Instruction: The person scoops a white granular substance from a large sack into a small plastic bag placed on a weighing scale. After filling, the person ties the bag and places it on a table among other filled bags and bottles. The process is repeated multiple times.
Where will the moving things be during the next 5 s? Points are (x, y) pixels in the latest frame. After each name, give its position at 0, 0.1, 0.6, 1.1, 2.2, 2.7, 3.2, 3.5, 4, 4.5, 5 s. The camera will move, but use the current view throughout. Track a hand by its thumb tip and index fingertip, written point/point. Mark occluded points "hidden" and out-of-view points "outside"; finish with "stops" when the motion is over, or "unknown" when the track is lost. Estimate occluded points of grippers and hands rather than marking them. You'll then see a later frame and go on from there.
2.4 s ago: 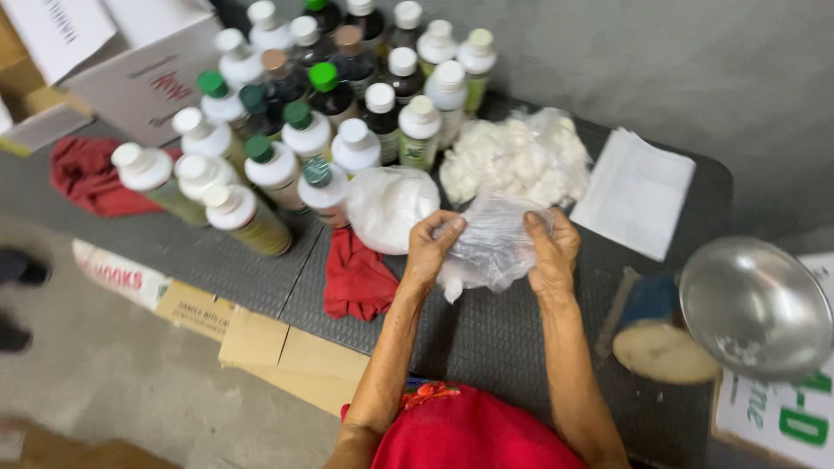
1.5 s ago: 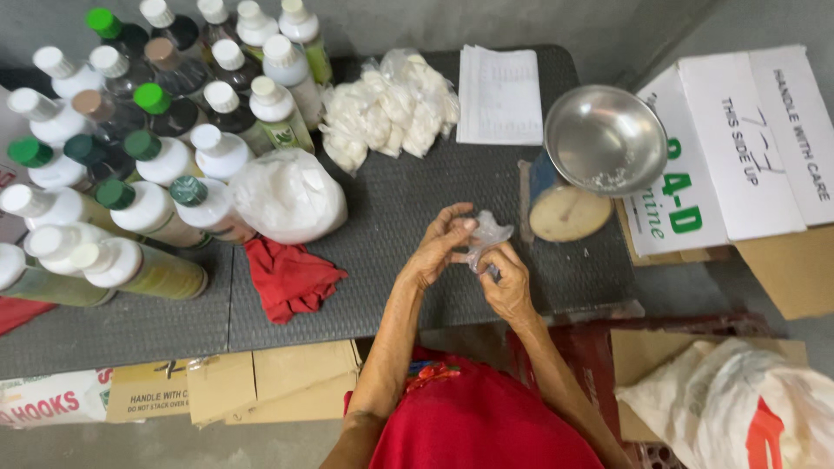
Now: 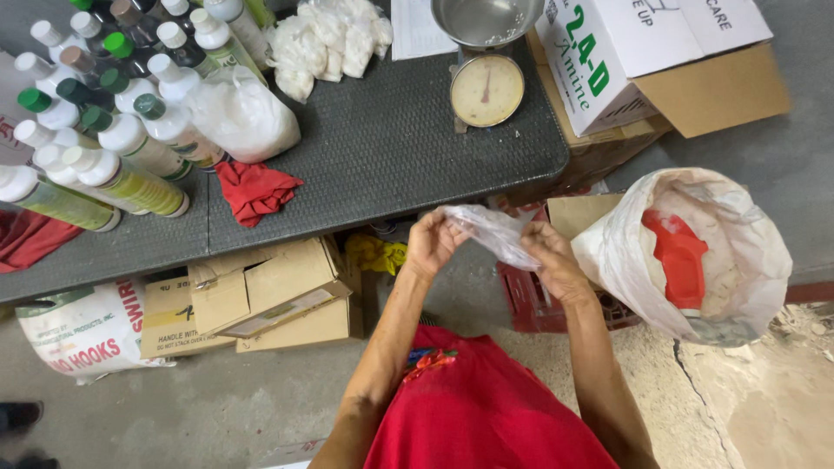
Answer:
small clear plastic bag: (493, 232) (484, 235) (486, 237) (478, 197) (505, 216) (514, 233) (514, 227) (525, 226) (513, 203) (502, 12) outside
left hand: (440, 214)/(456, 213) (439, 209)/(450, 208) (465, 230)/(473, 228) (434, 165)/(447, 168) (472, 241)/(488, 223) (477, 250)/(489, 211) (484, 224)/(505, 211) (481, 232)/(498, 219) (477, 206)/(481, 184) (461, 34)/(477, 2) (456, 7)/outside
right hand: (526, 241)/(525, 234) (507, 261)/(518, 243) (516, 213)/(504, 206) (506, 214)/(513, 188) (518, 233)/(536, 186) (561, 234)/(565, 217) (528, 250)/(545, 213) (538, 238)/(556, 208) (539, 213)/(546, 189) (526, 25)/outside (499, 9)/outside

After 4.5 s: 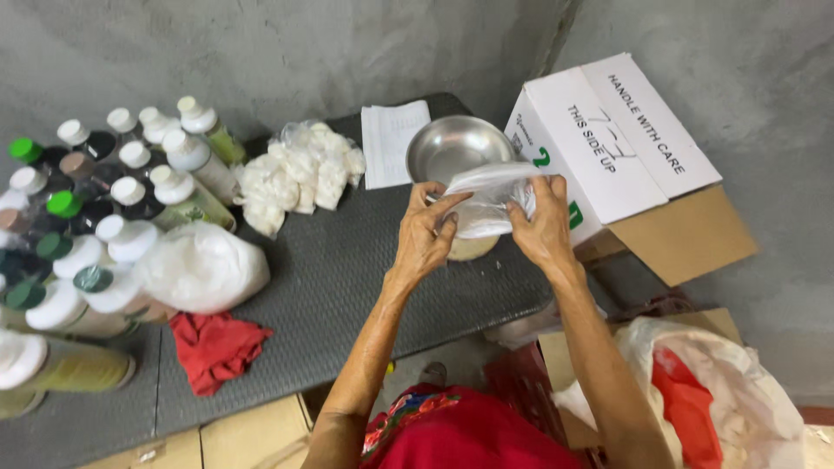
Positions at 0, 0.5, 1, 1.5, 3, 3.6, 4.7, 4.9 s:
small clear plastic bag: (489, 199) (463, 160) (454, 167) stops
red plastic scoop: (685, 404) (685, 404) (685, 404) (685, 404) (656, 446) (691, 449) (668, 403) (667, 395)
left hand: (451, 220)/(465, 194) (437, 168)/(441, 152) (476, 134)/(463, 139) (630, 267)/(635, 258) (733, 384)/(751, 391) (710, 371)/(748, 337) (645, 330)/(649, 345) (647, 334)/(652, 348)
right hand: (512, 207)/(527, 172) (477, 167)/(484, 138) (515, 178)/(522, 162) (719, 446)/(731, 438) outside outside (680, 428)/(704, 413) (682, 418)/(701, 405)

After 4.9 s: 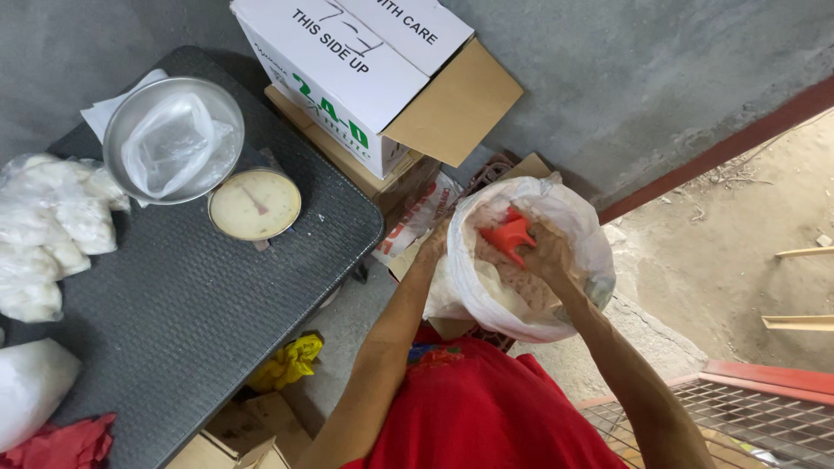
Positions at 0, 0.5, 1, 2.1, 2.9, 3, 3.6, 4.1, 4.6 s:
small clear plastic bag: (175, 145) (175, 145) (175, 145) (175, 145) (175, 145) (175, 145) (175, 145) (188, 134) (216, 145)
red plastic scoop: (508, 234) (531, 241) (516, 238) (548, 241) (543, 252) (525, 250) (315, 156) (237, 137) (201, 126)
left hand: (462, 197)/(477, 205) (436, 187)/(448, 191) (471, 193)/(476, 203) (455, 217)/(441, 198) (440, 277)/(429, 237) (412, 278)/(400, 243) (173, 247)/(142, 227) (156, 164)/(119, 134) (162, 136)/(164, 130)
right hand: (518, 247)/(527, 228) (543, 260)/(556, 248) (528, 257)/(539, 244) (568, 258)/(579, 249) (565, 279)/(582, 280) (548, 275)/(566, 276) (342, 171)/(351, 154) (257, 141)/(263, 118) (211, 124)/(204, 99)

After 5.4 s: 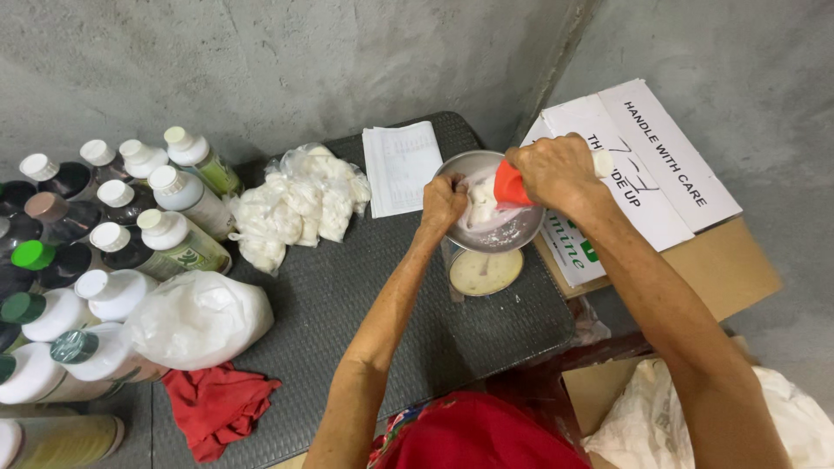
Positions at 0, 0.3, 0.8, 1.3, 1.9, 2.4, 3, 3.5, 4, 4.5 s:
red plastic scoop: (513, 184) (518, 185) (511, 186) (516, 177) (533, 188) (655, 251) outside outside (715, 445) (746, 466)
left hand: (463, 183)/(461, 179) (462, 177)/(463, 171) (464, 172)/(463, 160) (459, 174)/(453, 155) (452, 182)/(440, 160) (470, 180)/(455, 156) (676, 411)/(653, 371) (620, 394)/(609, 381) (609, 375)/(608, 379) (645, 376)/(636, 362)
right hand: (533, 172)/(520, 169) (533, 174)/(523, 167) (531, 177)/(516, 173) (540, 178)/(527, 159) (557, 200)/(569, 185) (689, 280)/(705, 274) outside outside (730, 468)/(741, 450) outside

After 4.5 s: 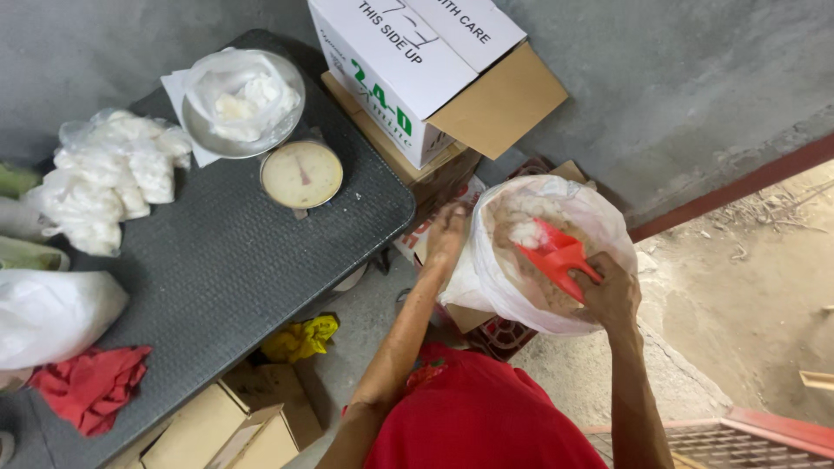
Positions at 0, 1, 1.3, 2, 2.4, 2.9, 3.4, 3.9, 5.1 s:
red plastic scoop: (554, 254) (551, 250) (555, 237) (524, 230) (557, 255) (528, 236) (530, 227) (531, 235) (562, 228)
left hand: (459, 214)/(459, 207) (503, 244)/(487, 218) (483, 234)/(469, 212) (481, 234)/(471, 217) (484, 239)/(478, 221) (482, 241)/(475, 225) (481, 243)/(476, 224) (483, 243)/(476, 225) (470, 227)/(461, 210)
right hand: (572, 275)/(586, 268) (567, 265)/(580, 262) (575, 263)/(589, 258) (543, 244)/(553, 236) (570, 266)/(581, 254) (549, 254)/(556, 241) (544, 232)/(555, 217) (543, 244)/(549, 227) (588, 251)/(601, 245)

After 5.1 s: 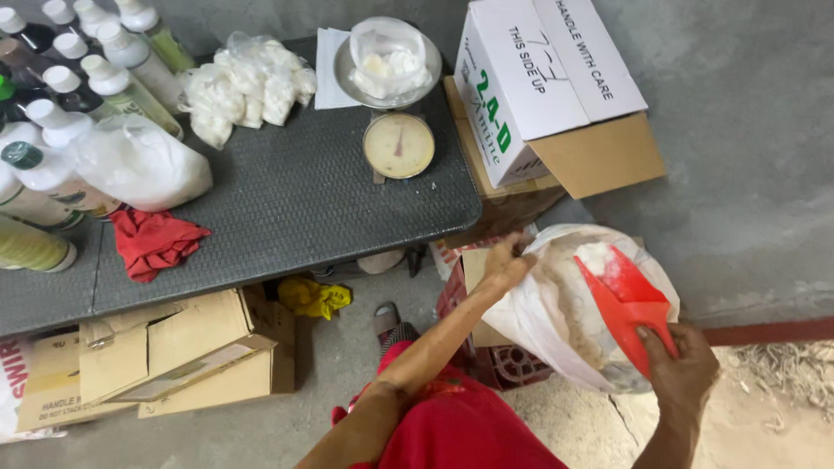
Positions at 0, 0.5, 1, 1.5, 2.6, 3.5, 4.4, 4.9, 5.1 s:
small clear plastic bag: (387, 61) (387, 61) (388, 56) (409, 75) (409, 79) (389, 63) stops
red plastic scoop: (625, 300) (589, 207) (469, 77) (407, 31) (419, 34) (626, 276) (604, 297) (588, 289) (590, 297)
left hand: (536, 262)/(533, 244) (509, 248)/(514, 230) (350, 70)/(344, 51) (385, 27)/(389, 28) (382, 32)/(391, 30) (531, 211)/(531, 179) (532, 290)/(535, 243) (531, 291)/(533, 248) (536, 284)/(529, 244)
right hand: (643, 331)/(658, 331) (615, 230)/(631, 219) (488, 92)/(501, 83) (423, 42)/(429, 28) (444, 36)/(431, 31) (646, 302)/(658, 301) (619, 316)/(619, 307) (598, 308)/(610, 298) (600, 313)/(612, 302)

